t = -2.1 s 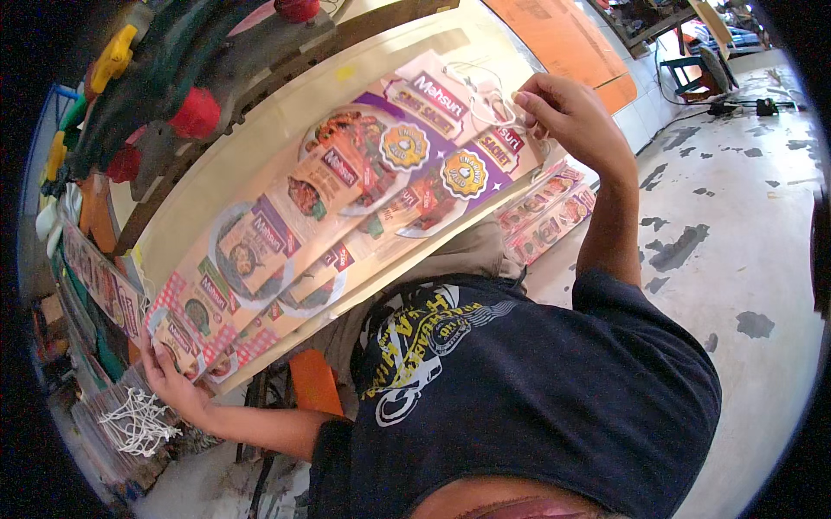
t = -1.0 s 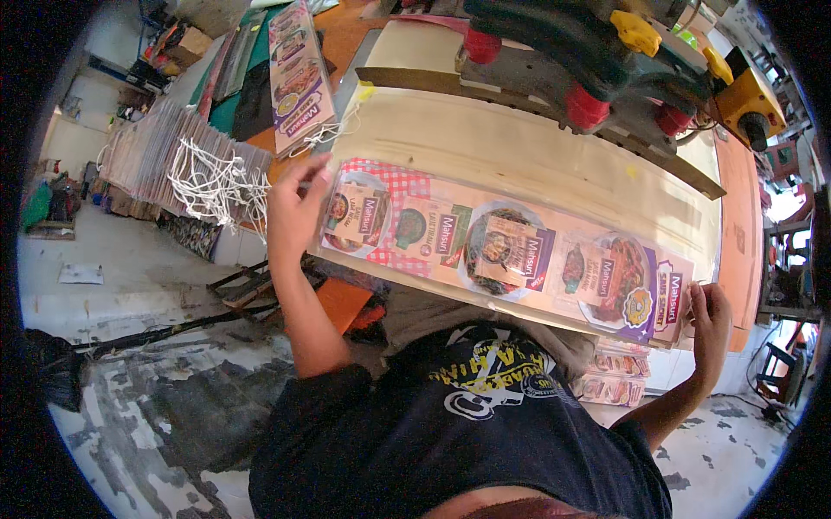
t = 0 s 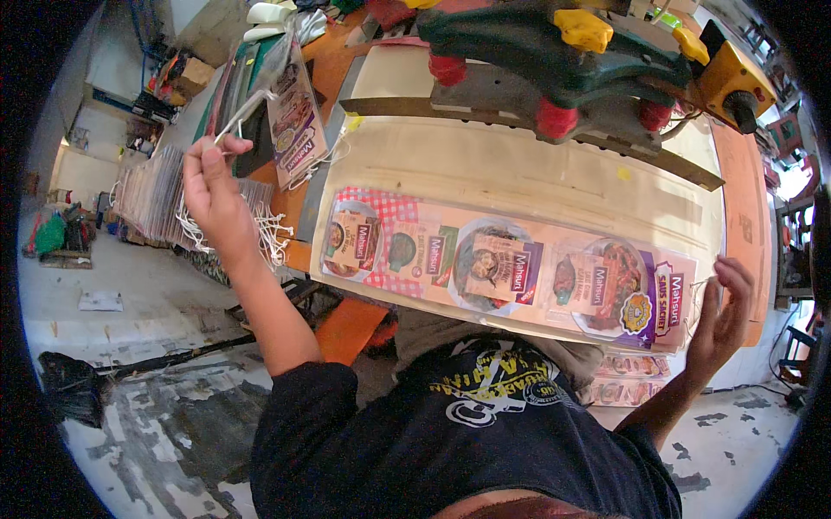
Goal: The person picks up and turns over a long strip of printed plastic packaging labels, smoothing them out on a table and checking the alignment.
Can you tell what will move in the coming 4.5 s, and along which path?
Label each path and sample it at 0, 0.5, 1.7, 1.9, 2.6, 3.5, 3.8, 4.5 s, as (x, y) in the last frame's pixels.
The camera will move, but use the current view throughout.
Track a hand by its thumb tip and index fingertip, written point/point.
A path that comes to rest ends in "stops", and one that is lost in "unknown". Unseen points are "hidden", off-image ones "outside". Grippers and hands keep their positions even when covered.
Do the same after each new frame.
long pink Mahsuri printed hanger strip: (266, 80) (332, 158) (472, 251) (500, 242) (527, 190) (519, 183) (512, 185) (510, 185)
left hand: (211, 147)/(226, 141) (461, 316)/(450, 301) (247, 177)/(234, 166) (265, 189)/(257, 165) (362, 145)/(364, 132) (350, 144)/(352, 131) stops
right hand: (710, 282)/(715, 270) (458, 369)/(450, 302) (722, 295)/(711, 267) (737, 278)/(729, 255) (704, 226)/(702, 208) (691, 222)/(695, 228) (689, 223)/(690, 212) (689, 221)/(689, 207)

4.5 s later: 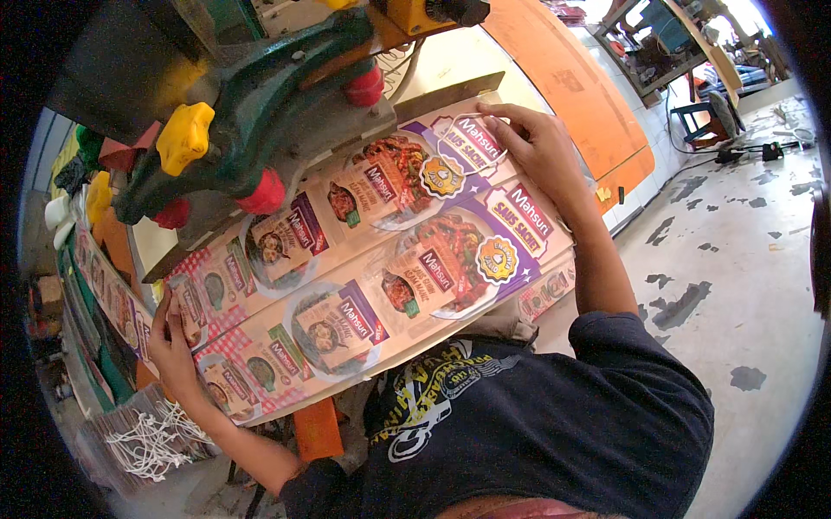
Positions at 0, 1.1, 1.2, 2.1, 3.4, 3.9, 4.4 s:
long pink Mahsuri printed hanger strip: (308, 228) (316, 220) (323, 212) (321, 213) (305, 224) stops

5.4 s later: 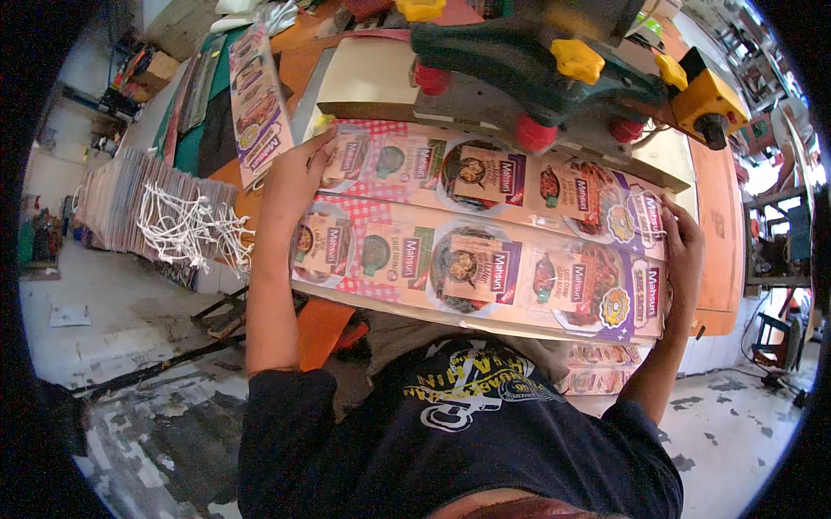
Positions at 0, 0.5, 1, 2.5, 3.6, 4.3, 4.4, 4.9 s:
left hand: (329, 146)/(331, 134) (342, 184)/(339, 166) (343, 202)/(338, 179) (340, 203)/(336, 179) (341, 203)/(337, 178) (338, 204)/(338, 178) (340, 200)/(339, 177) (342, 195)/(336, 177)
right hand: (667, 212)/(663, 201) (668, 230)/(664, 216) (651, 260)/(656, 248) (648, 258)/(655, 246) (648, 257)/(655, 246) (664, 267)/(670, 255) (676, 313)/(673, 304) outside/(616, 478)

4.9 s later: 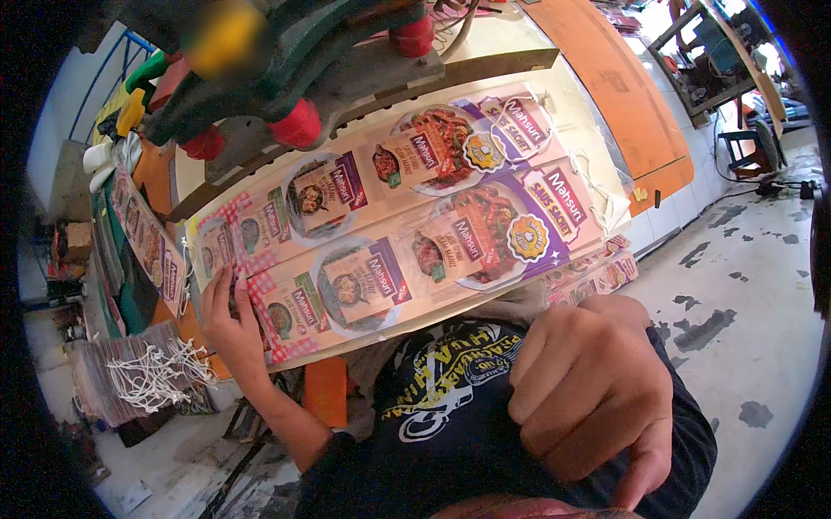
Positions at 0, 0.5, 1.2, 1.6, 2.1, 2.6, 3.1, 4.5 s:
long pink Mahsuri printed hanger strip: (344, 184) (344, 184) (340, 182) (350, 176) (351, 178) (357, 183) (386, 202) (386, 371)
left hand: (238, 283)/(228, 270) (230, 284)/(223, 269) (189, 257)/(186, 244) (206, 249)/(204, 235) (206, 249)/(205, 236) (205, 253)/(203, 240) (187, 267)/(183, 247) (422, 289)/(398, 261)
right hand: outside/(572, 459) (559, 396)/(562, 355) (554, 107)/(549, 105) (562, 108)/(551, 98) (569, 108)/(555, 95) (580, 112)/(570, 98) (618, 119)/(606, 100) (435, 305)/(435, 275)

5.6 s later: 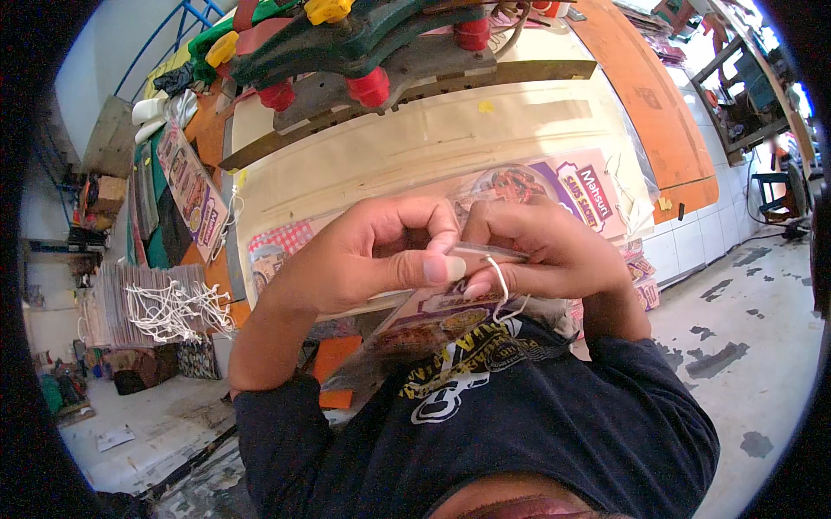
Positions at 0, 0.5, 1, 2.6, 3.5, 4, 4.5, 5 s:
long pink Mahsuri printed hanger strip: (422, 324) (437, 310) (413, 325) (461, 194) (436, 232) (394, 246) (402, 242) (405, 237)
left hand: (457, 267)/(432, 261) (249, 234)/(274, 229) (460, 266)/(439, 245) (259, 241)/(277, 223) (260, 279)/(248, 228) stops
right hand: (474, 297)/(482, 264) (528, 246)/(531, 227) (487, 271)/(494, 248) (679, 144)/(667, 135) (250, 208)/(246, 184) (230, 208)/(229, 190) stops

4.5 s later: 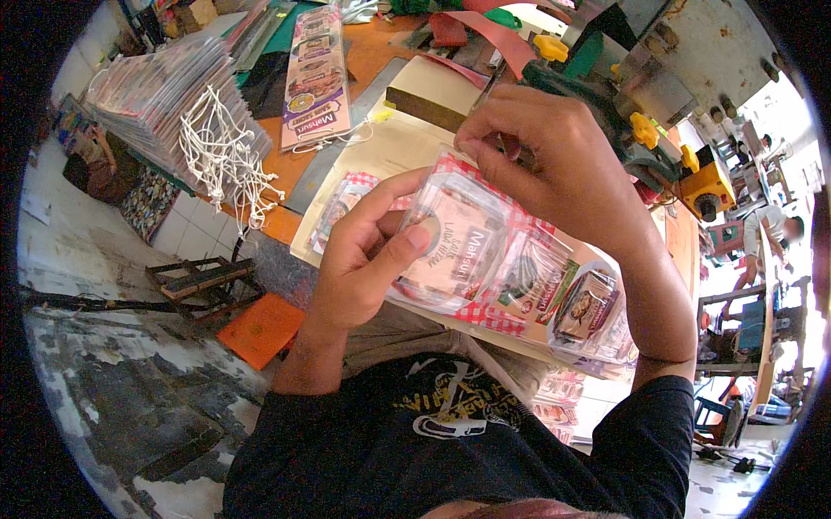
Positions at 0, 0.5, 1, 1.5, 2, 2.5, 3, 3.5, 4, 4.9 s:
long pink Mahsuri printed hanger strip: (569, 293) (568, 291) (568, 291) (567, 297) (561, 294) (508, 290) (505, 285) (495, 294) stops
left hand: (428, 227)/(431, 173) (426, 229)/(429, 174) (428, 226)/(430, 171) (433, 218)/(435, 168) (416, 206)/(411, 164) (286, 218)/(291, 180) (280, 207)/(287, 174) (314, 169)/(314, 145) (325, 136)/(319, 127) (311, 108)/(302, 111)
right hand: (480, 150)/(481, 137) (469, 148)/(475, 135) (470, 149)/(475, 138) (468, 139)/(482, 126) (448, 127)/(464, 115) (533, 221)/(532, 216) (583, 242)/(590, 252) (571, 281)/(571, 280) (578, 296)/(580, 283) (576, 311)/(581, 288)

